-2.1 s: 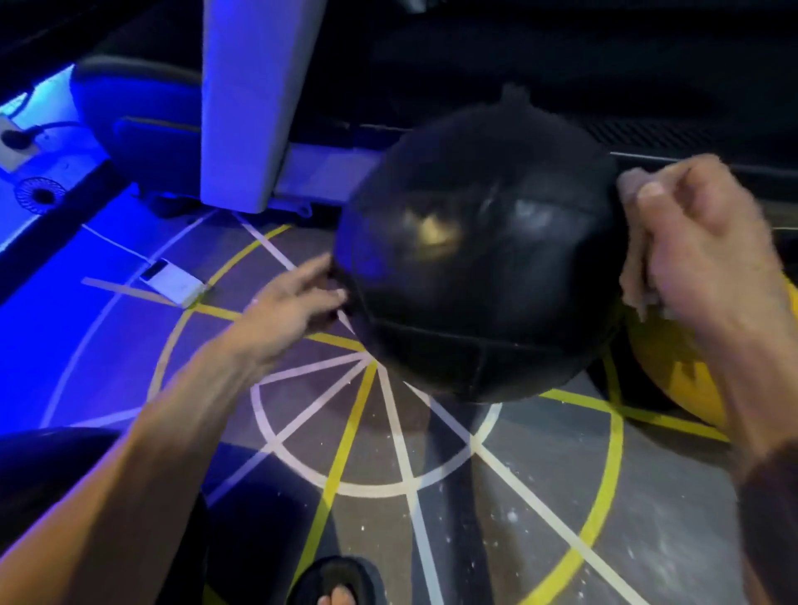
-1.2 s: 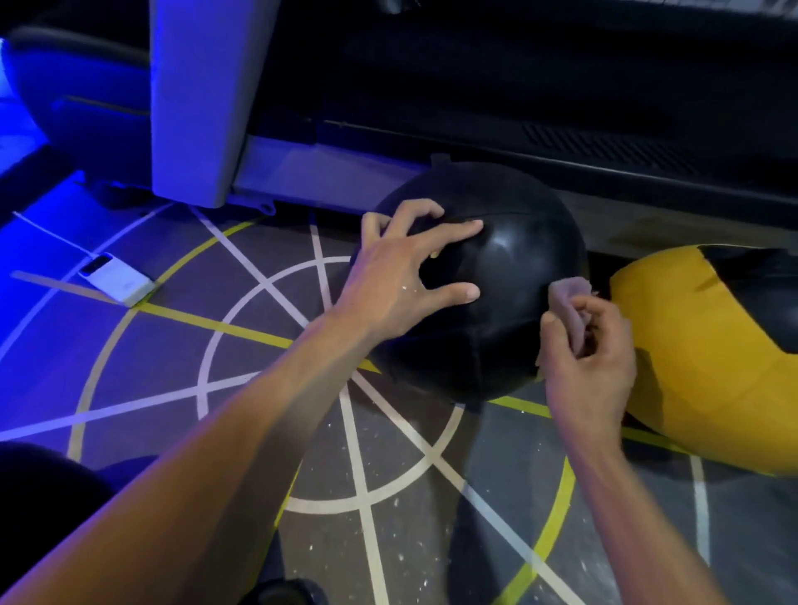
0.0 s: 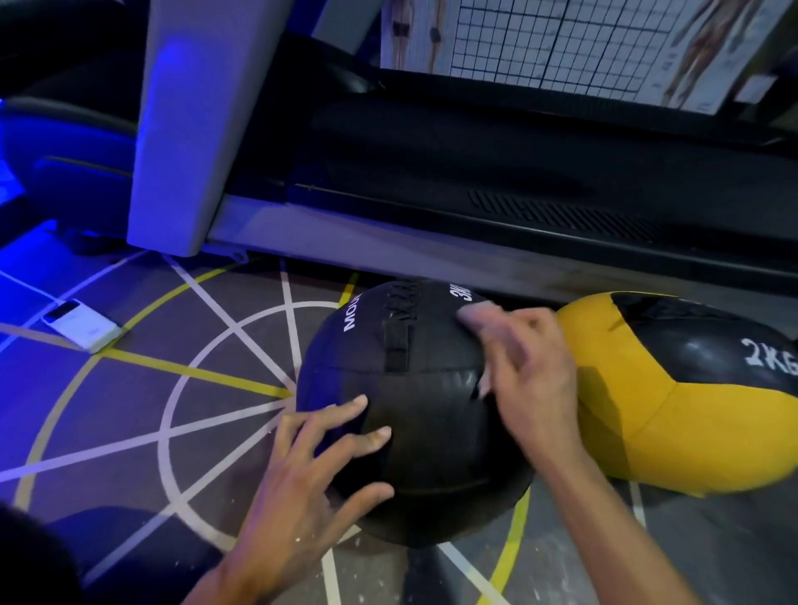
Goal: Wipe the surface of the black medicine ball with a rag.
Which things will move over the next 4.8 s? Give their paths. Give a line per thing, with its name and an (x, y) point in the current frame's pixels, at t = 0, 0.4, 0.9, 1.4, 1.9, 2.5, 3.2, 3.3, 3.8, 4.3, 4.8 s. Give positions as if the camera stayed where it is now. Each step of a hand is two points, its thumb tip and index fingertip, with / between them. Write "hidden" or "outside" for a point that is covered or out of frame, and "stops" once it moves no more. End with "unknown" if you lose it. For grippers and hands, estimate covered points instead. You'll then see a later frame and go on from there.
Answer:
black 3KG medicine ball: (418, 412) (408, 433) (394, 451) (396, 460) (391, 468) (386, 466) (391, 494) (392, 493) (386, 467) (382, 429) (397, 344)
small pinkish rag: (484, 334) (391, 405) (382, 424) (400, 372) (392, 360) (458, 330) (311, 399) (347, 336) (454, 362) (509, 366) (562, 370)
left hand: (389, 488)/(386, 431) (387, 460)/(353, 346) (354, 495)/(324, 377) (369, 523)/(338, 400) (375, 555)/(346, 426) (327, 570)/(304, 441) (361, 580)/(354, 460) (366, 577)/(360, 458) (339, 507)/(337, 418) (258, 398)/(257, 367) (238, 323)/(295, 355)
right hand: (489, 331)/(473, 309) (409, 428)/(376, 400) (383, 467)/(348, 443) (372, 409)/(343, 385) (384, 398)/(349, 370) (466, 344)/(444, 327) (342, 388)/(302, 402) (372, 328)/(338, 341) (480, 378)/(456, 356) (502, 449)/(488, 436) (571, 345)/(540, 346)

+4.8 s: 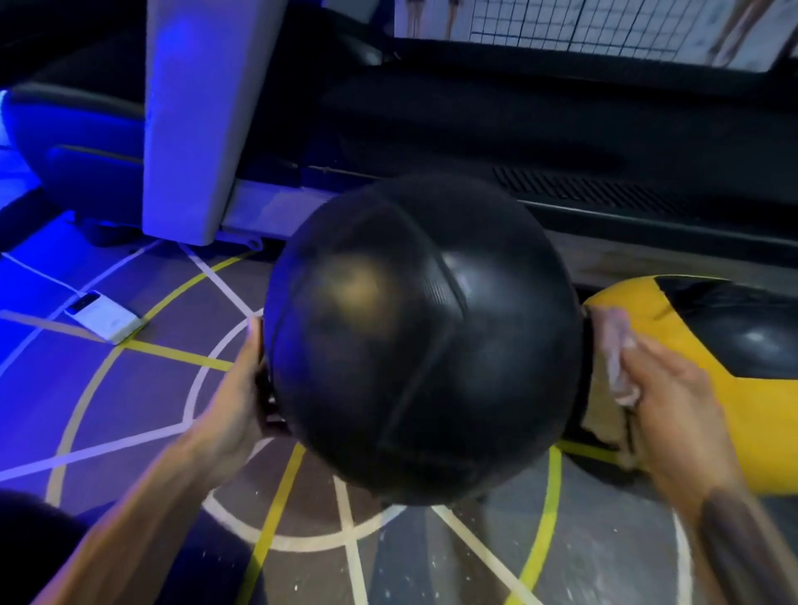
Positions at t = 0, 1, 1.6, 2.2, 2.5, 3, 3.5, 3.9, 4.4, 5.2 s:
black 3KG medicine ball: (424, 339) (432, 325) stops
small pinkish rag: (611, 368) (560, 324) (512, 329) (546, 407) (532, 375) (514, 409) (522, 398) stops
left hand: (254, 319)/(314, 350) (351, 298)/(334, 262) (350, 287)/(334, 256) (352, 289)/(335, 259) (354, 288)/(337, 257) stops
right hand: (622, 340)/(585, 342) (567, 355)/(550, 331) (505, 363)/(491, 358) (561, 386)/(550, 383) (528, 373)/(520, 365) (509, 395)/(502, 399) (519, 386)/(519, 378) (525, 364)/(529, 368) (537, 358)/(541, 370) (529, 360)/(534, 369)

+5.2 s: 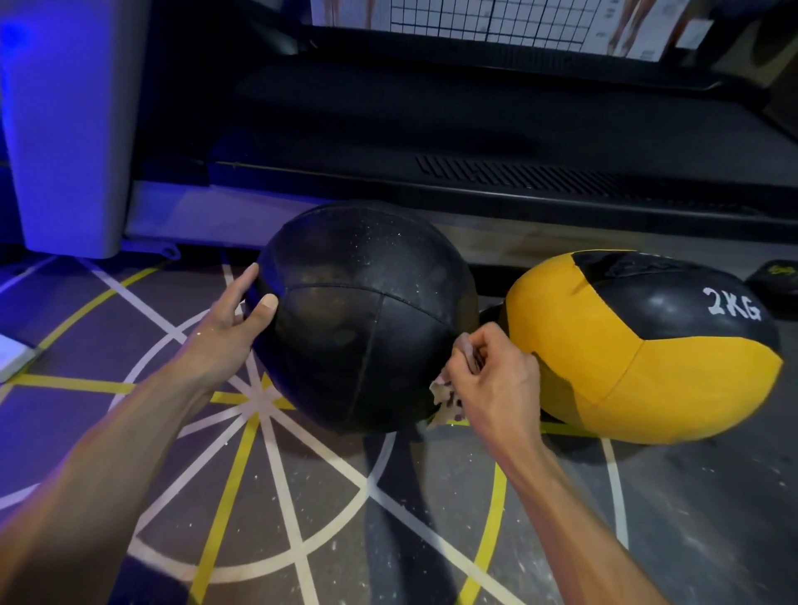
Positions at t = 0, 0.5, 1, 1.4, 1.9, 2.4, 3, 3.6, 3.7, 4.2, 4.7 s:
black 3KG medicine ball: (364, 317) (365, 320) (367, 321) (364, 325) (365, 343) (367, 343) (375, 335) (372, 344) (371, 347) (370, 371) (362, 372)
small pinkish rag: (454, 380) (468, 364) (413, 323) (386, 297) (345, 330) (362, 353) (340, 440) (388, 415) (418, 399) (371, 308) (429, 308)
left hand: (273, 291)/(254, 255) (275, 301)/(253, 263) (280, 302)/(258, 262) (279, 318)/(258, 274) (288, 366)/(262, 310) (304, 356)/(276, 304) (225, 294)/(280, 283) (261, 320)/(276, 309) (284, 341)/(271, 317) (288, 411)/(259, 366) (261, 410)/(223, 338)
right hand: (456, 346)/(461, 355) (475, 322)/(472, 324) (377, 340)/(375, 293) (365, 309)/(360, 265) (291, 373)/(263, 316) (333, 396)/(301, 346) (321, 484)/(304, 452) (406, 449)/(355, 406) (438, 408)/(409, 361) (314, 359)/(271, 344) (404, 339)/(382, 290)

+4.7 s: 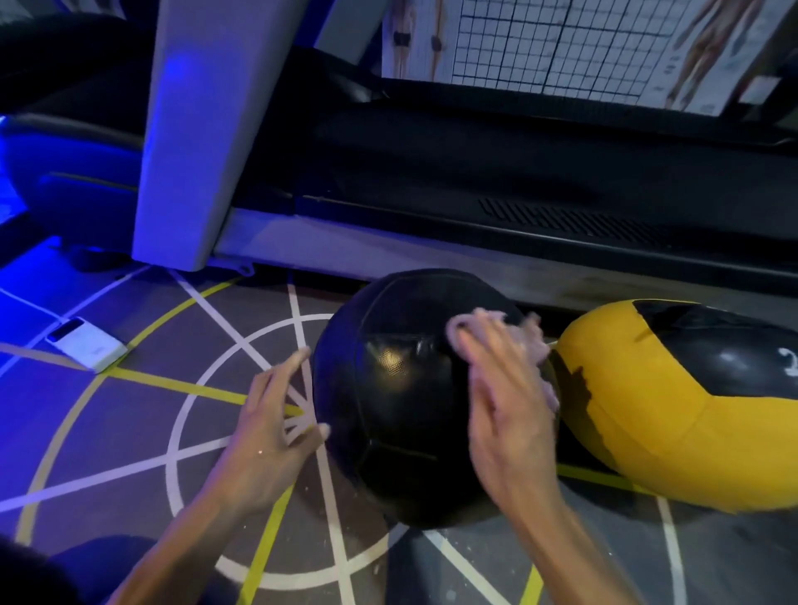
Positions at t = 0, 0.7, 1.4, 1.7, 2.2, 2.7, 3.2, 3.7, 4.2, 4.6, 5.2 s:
black 3KG medicine ball: (435, 397) (414, 408) (423, 433) (424, 434) (424, 445) (407, 434) (438, 359) (435, 372) (449, 389) (439, 417) (431, 436)
small pinkish rag: (505, 343) (526, 348) (389, 344) (449, 306) (436, 352) (540, 409) (574, 388) (556, 391) (482, 323) (435, 320) (493, 357)
left hand: (336, 422)/(313, 352) (341, 421)/(316, 343) (347, 473)/(319, 381) (361, 467)/(333, 382) (357, 489)/(331, 398) (311, 380)/(314, 380) (318, 335)/(326, 303) (387, 379)/(364, 326) (404, 422)/(372, 336) (394, 486)/(359, 390) (394, 528)/(363, 430)
right hand: (478, 369)/(463, 323) (524, 369)/(518, 334) (341, 386)/(316, 376) (474, 310)/(451, 297) (465, 354)/(439, 340) (532, 404)/(497, 427) (569, 377)/(554, 381) (567, 383)/(560, 373) (476, 327)/(459, 298) (409, 332)/(389, 341) (528, 380)/(513, 339)

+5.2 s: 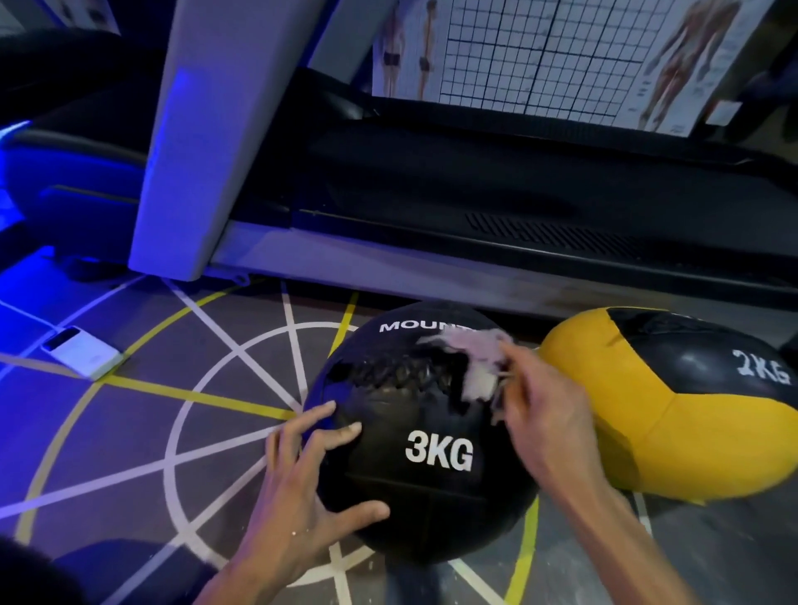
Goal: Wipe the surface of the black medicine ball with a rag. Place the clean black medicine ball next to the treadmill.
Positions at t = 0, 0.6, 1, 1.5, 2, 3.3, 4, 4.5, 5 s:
black 3KG medicine ball: (423, 430) (411, 416) (431, 356) (448, 352) (446, 353) (451, 340) stops
small pinkish rag: (478, 358) (537, 368) (559, 285) (493, 325) (496, 333) hidden hidden hidden hidden
left hand: (389, 514)/(360, 426) (328, 331)/(300, 365) (340, 265)/(333, 300) (430, 339)/(405, 277) (398, 353)/(387, 305) unknown
right hand: (509, 378)/(495, 341) (522, 365)/(538, 393) (548, 284)/(562, 312) (504, 350)/(509, 307) (491, 346)/(508, 318) unknown

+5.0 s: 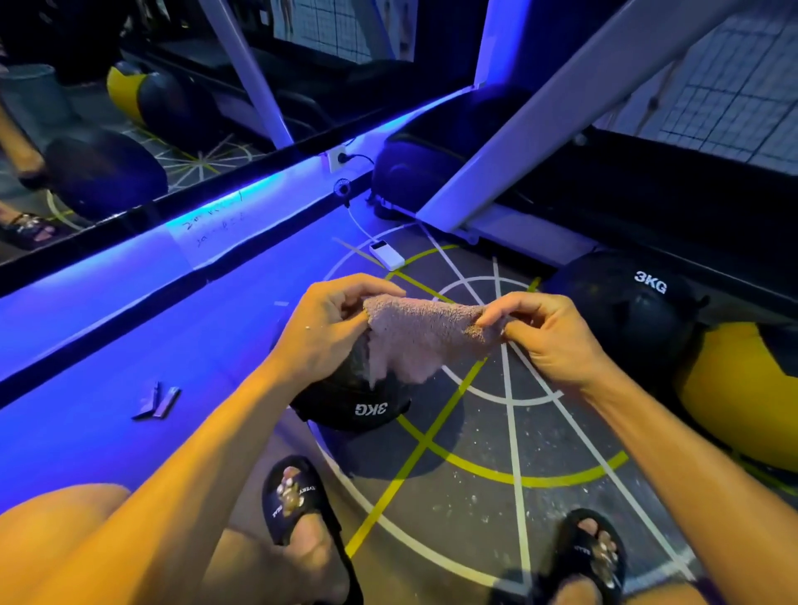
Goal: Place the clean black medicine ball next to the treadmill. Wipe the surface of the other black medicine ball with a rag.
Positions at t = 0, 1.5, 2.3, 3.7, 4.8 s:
small pinkish rag: (424, 334) (501, 377) (418, 432) (574, 476) (586, 470)
black 3KG medicine ball: (349, 368) (353, 358) (346, 340) (458, 434) (517, 503)
left hand: (378, 311)/(400, 297) (363, 340)/(357, 303) (286, 377)/(261, 359) (393, 389)/(389, 399) (511, 471)/(497, 422)
right hand: (500, 328)/(480, 325) (521, 361)/(503, 361) (411, 405)/(416, 413) (557, 430)/(566, 444) (585, 479)/(576, 461)

